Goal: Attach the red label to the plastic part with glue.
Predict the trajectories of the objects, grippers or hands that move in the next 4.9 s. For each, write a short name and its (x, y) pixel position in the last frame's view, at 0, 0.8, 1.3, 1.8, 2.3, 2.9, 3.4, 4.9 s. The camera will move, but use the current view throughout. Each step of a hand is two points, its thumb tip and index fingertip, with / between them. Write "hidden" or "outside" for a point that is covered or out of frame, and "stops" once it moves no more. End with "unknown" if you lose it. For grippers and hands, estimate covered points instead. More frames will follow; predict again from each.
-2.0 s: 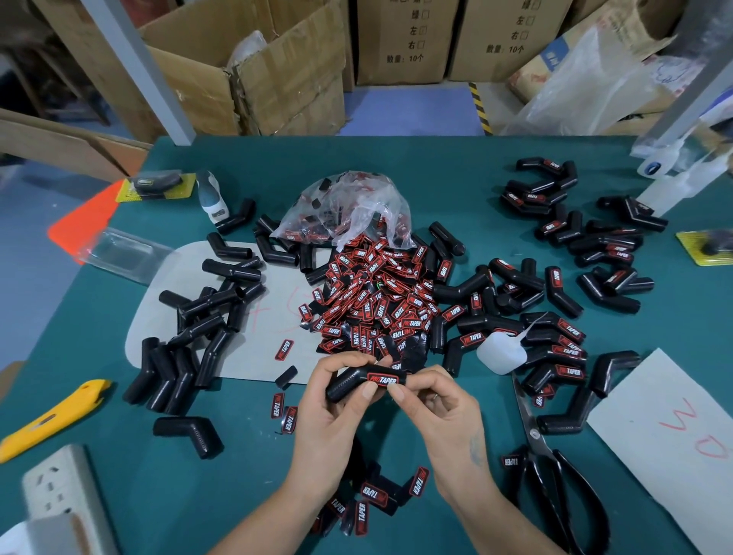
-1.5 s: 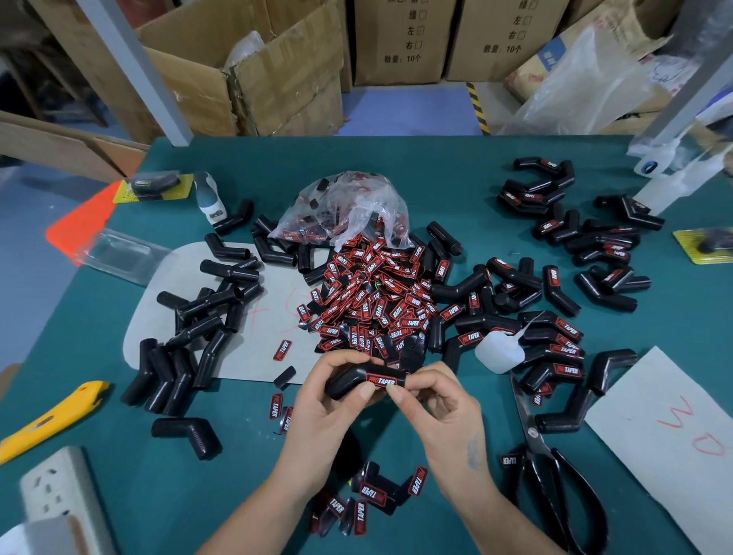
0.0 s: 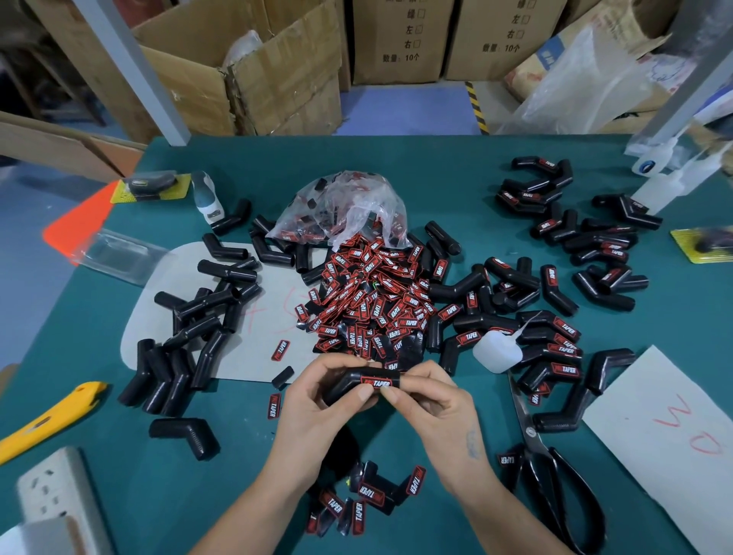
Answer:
black bent plastic part with red label: (359, 380) (360, 383) (360, 386) (359, 387) (358, 386) (352, 391) stops
left hand: (372, 385)/(366, 364) (369, 388)/(367, 365) (370, 392)/(368, 369) (371, 393)/(370, 372) (371, 389)/(369, 375) (371, 382)/(377, 376) (373, 388)/(377, 376) (374, 389)/(383, 378)
right hand: (384, 392)/(380, 387) (373, 396)/(375, 386) (379, 393)/(375, 391) (378, 391)/(373, 392) (380, 387)/(372, 397) (391, 385)/(395, 384) (388, 393)/(389, 375) (389, 388)/(387, 356)

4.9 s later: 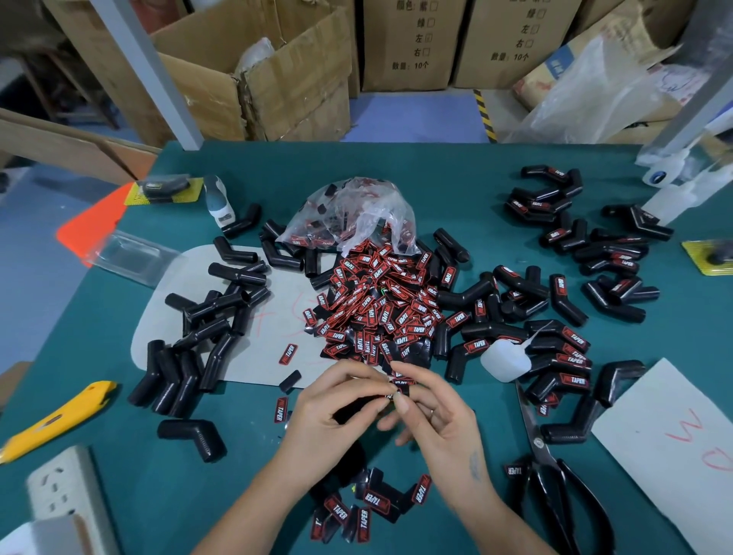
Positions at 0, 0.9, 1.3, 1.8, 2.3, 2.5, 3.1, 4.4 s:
left hand: (382, 395)/(391, 384) (383, 402)/(391, 388) (382, 402)/(392, 387) (374, 398)/(393, 380) (374, 395)/(393, 377) (375, 396)/(395, 376) (377, 398)/(394, 379) (366, 401)/(393, 385)
right hand: (398, 394)/(396, 363) (408, 394)/(409, 349) (407, 396)/(407, 347) (403, 399)/(405, 347) stops

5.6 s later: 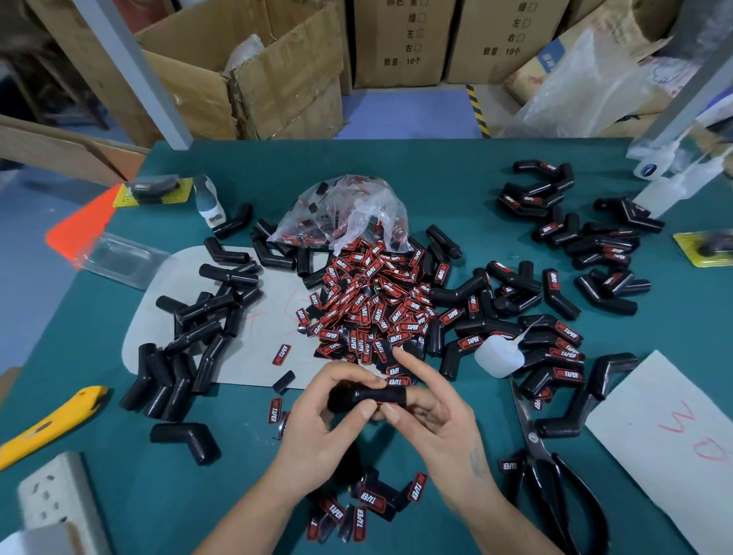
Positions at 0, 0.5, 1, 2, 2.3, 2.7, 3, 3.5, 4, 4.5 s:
left hand: (368, 395)/(372, 374) (372, 394)/(377, 381) (370, 398)/(377, 385) (374, 393)/(386, 376) (374, 396)/(384, 379) (375, 397)/(385, 377) (373, 395)/(388, 373) (374, 393)/(381, 388) (363, 397)/(378, 377) (370, 393)/(375, 382)
right hand: (383, 403)/(399, 348) (386, 400)/(396, 347) (384, 405)/(394, 352) (386, 398)/(399, 349) (387, 399)/(397, 350) (388, 396)/(397, 350) (387, 395)/(399, 348) (396, 399)/(394, 354) (412, 385)/(400, 349) (394, 395)/(396, 384)

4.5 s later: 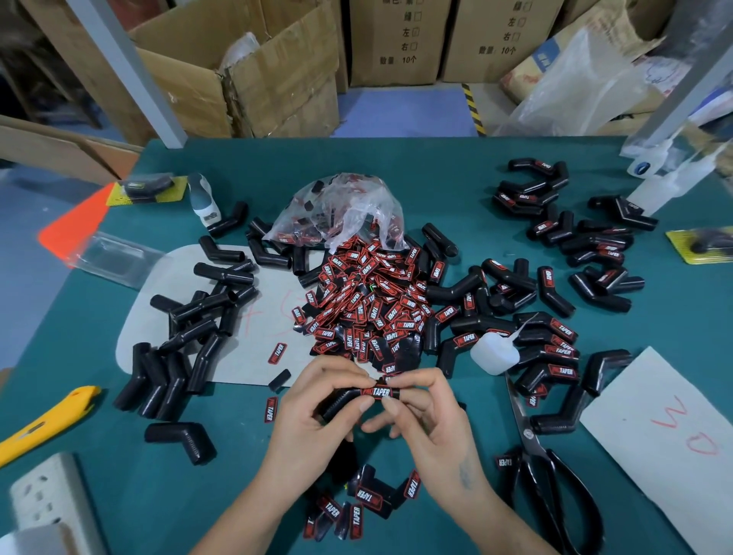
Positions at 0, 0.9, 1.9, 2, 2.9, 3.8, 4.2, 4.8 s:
left hand: (366, 391)/(371, 380) (360, 402)/(375, 392) (370, 398)/(378, 390) (371, 397)/(379, 390) (378, 401)/(380, 394) (364, 394)/(362, 375) (370, 398)/(370, 381) (353, 379)/(371, 375)
right hand: (390, 392)/(392, 381) (386, 399)/(389, 376) (390, 398)/(391, 393) (390, 398)/(391, 393) (391, 405)/(380, 378) (387, 397)/(402, 351) (388, 395)/(402, 353) (403, 386)/(393, 352)

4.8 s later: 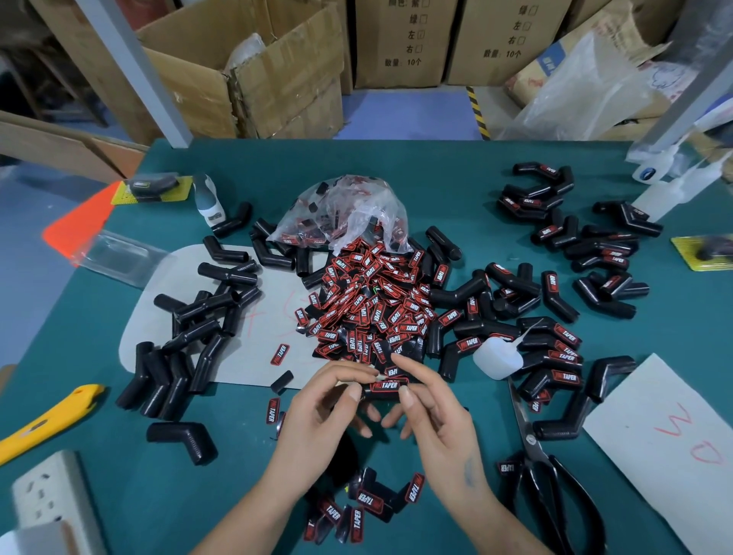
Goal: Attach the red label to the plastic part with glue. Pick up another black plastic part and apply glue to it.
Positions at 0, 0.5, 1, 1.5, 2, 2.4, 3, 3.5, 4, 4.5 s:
black bent plastic part with red label: (369, 390) (362, 396) (359, 407) (368, 399) (423, 281) (443, 288) stops
plain black bent plastic part: (226, 274) (226, 274) (226, 274) (226, 274) (226, 274) (231, 277) (305, 325) (371, 419) (374, 392) (387, 388)
white glue bottle with thin nozzle: (498, 357) (498, 357) (498, 357) (498, 357) (498, 357) (498, 357) (498, 357) (505, 363) (448, 400) (441, 399)
left hand: (356, 382)/(374, 379) (371, 390)/(378, 387) (380, 400)/(387, 396) (381, 391)/(394, 384) (420, 281)/(430, 260) (228, 282)/(242, 260) (302, 325)/(314, 308) (368, 402)/(376, 360) (367, 400)/(361, 386) (368, 396)/(385, 393)
right hand: (406, 390)/(396, 355) (404, 393)/(397, 353) (400, 402)/(389, 364) (408, 395)/(403, 357) (434, 383)/(434, 355) (429, 403)/(413, 389) (510, 391)/(539, 353) (493, 360)/(501, 342) (441, 398)/(434, 376) (433, 394)/(428, 363)

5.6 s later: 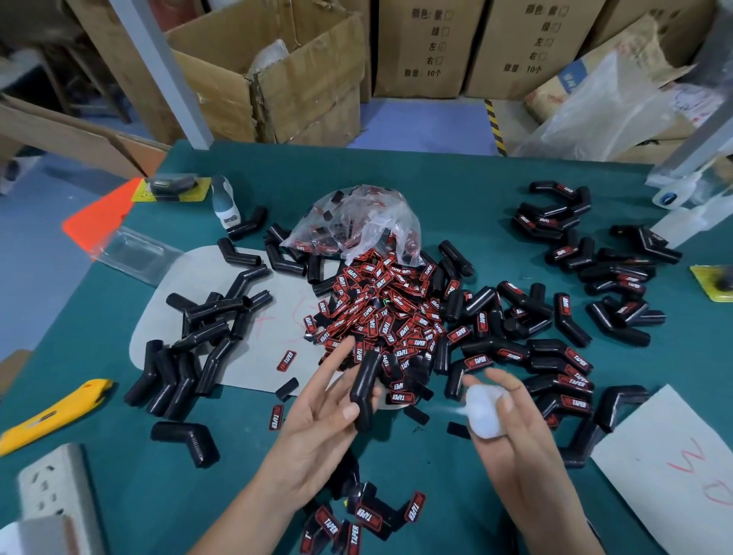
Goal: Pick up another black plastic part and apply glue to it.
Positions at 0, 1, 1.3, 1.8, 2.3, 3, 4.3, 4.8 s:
white glue bottle with thin nozzle: (487, 410) (514, 448) (515, 451) (515, 457) (516, 459) (518, 458) (518, 465) (521, 468)
left hand: (367, 412)/(356, 349) (366, 405)/(367, 358) stops
right hand: (496, 400)/(478, 379) (495, 441)/(509, 411) (504, 435)/(512, 408) (506, 445)/(510, 416) (506, 448)/(514, 422) (507, 449)/(512, 419) (502, 453)/(511, 424) (504, 456)/(515, 425)

